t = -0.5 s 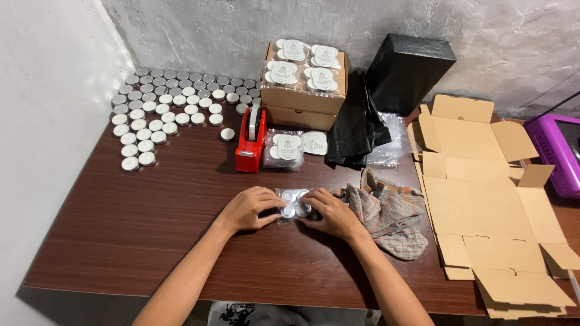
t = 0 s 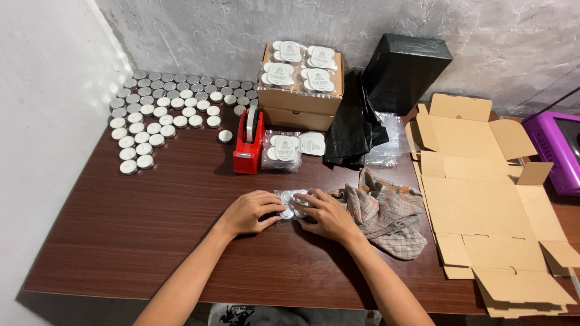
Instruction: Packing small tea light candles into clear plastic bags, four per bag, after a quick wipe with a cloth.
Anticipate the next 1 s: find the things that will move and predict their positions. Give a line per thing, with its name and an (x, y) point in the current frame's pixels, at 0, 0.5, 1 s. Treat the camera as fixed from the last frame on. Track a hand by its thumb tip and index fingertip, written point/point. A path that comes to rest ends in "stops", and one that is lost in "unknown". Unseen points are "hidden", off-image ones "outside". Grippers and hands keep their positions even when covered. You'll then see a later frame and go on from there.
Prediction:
left hand: (279, 218)/(282, 211) (274, 205)/(273, 200) (247, 146)/(246, 150)

